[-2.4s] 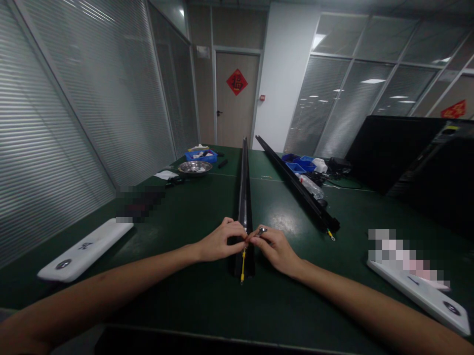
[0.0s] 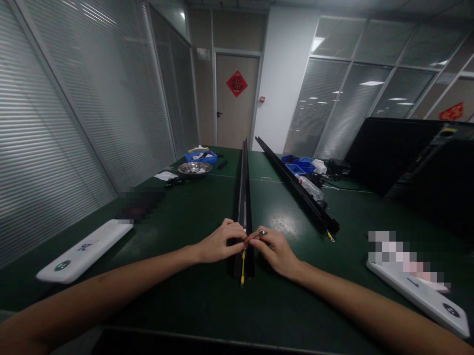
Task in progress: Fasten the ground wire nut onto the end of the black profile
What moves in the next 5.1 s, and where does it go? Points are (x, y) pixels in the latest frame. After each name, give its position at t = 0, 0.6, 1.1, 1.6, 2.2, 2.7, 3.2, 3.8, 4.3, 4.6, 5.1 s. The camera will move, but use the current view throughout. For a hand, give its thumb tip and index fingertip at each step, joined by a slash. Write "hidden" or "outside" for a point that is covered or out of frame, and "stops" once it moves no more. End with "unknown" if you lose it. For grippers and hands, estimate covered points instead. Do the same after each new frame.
small metal socket wrench: (258, 235) (258, 234) (258, 235) (258, 235) (252, 228) stops
right hand: (252, 241)/(245, 246) (251, 241)/(246, 246) (252, 241)/(247, 247) (251, 241)/(246, 246) (277, 252)/(266, 234) unknown

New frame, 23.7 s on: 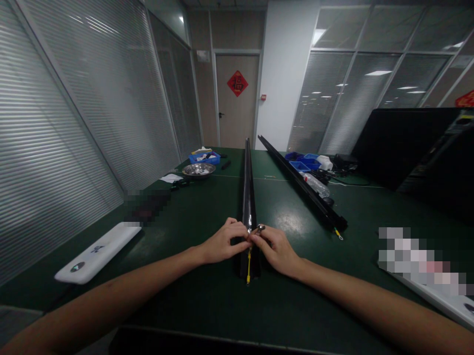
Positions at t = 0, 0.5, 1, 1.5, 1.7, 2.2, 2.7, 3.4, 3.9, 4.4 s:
left hand: (252, 245)/(250, 248) (252, 244)/(250, 247) (248, 238)/(250, 235) (245, 222)/(245, 225) (244, 221)/(245, 224) (247, 235)/(252, 237) (252, 243)/(255, 246) stops
right hand: (253, 237)/(248, 242) (253, 237)/(249, 243) (254, 235)/(249, 240) (255, 233)/(251, 239) (255, 234)/(250, 240) (254, 234)/(251, 241) (254, 234)/(251, 241) (257, 230)/(250, 231) (257, 230)/(256, 235) (257, 229)/(257, 237)

